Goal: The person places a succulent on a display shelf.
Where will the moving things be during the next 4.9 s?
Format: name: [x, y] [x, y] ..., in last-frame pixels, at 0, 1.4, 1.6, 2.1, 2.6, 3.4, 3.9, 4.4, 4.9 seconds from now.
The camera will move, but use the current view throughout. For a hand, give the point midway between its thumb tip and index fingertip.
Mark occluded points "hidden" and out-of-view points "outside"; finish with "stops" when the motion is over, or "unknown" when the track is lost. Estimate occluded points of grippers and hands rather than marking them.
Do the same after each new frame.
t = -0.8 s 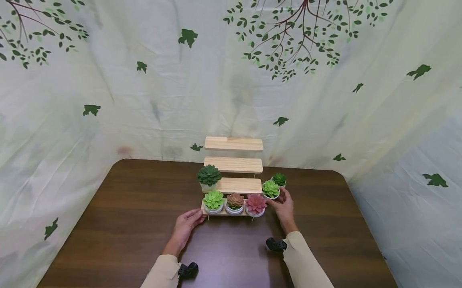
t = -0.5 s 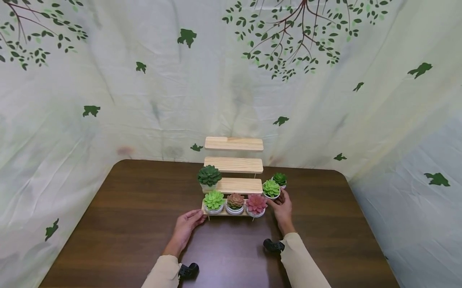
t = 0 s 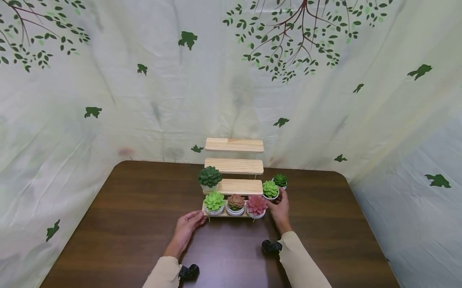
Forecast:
light green succulent in white pot: [271, 191] [278, 180] [273, 177] [257, 173] [243, 174] [235, 179] stops
right hand: [265, 193] [272, 181] [267, 178] [251, 174] [237, 175] [228, 180] [229, 180] [231, 180] [255, 176]

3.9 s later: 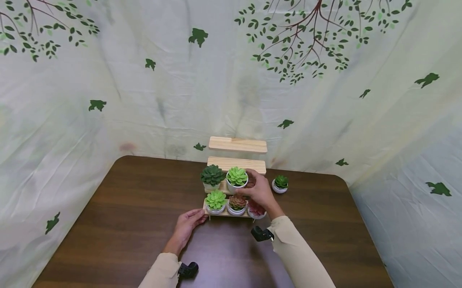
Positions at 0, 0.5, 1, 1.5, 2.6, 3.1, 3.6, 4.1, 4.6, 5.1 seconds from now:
small dark green succulent in white pot: [281, 184] [281, 184] [281, 184] [281, 184] [280, 185] [281, 185] [281, 190] [281, 194] [283, 190] [274, 184]
right hand: [232, 180] [234, 180] [258, 176] [279, 177] [275, 185] [274, 186] [273, 191] [274, 195] [275, 191] [266, 184]

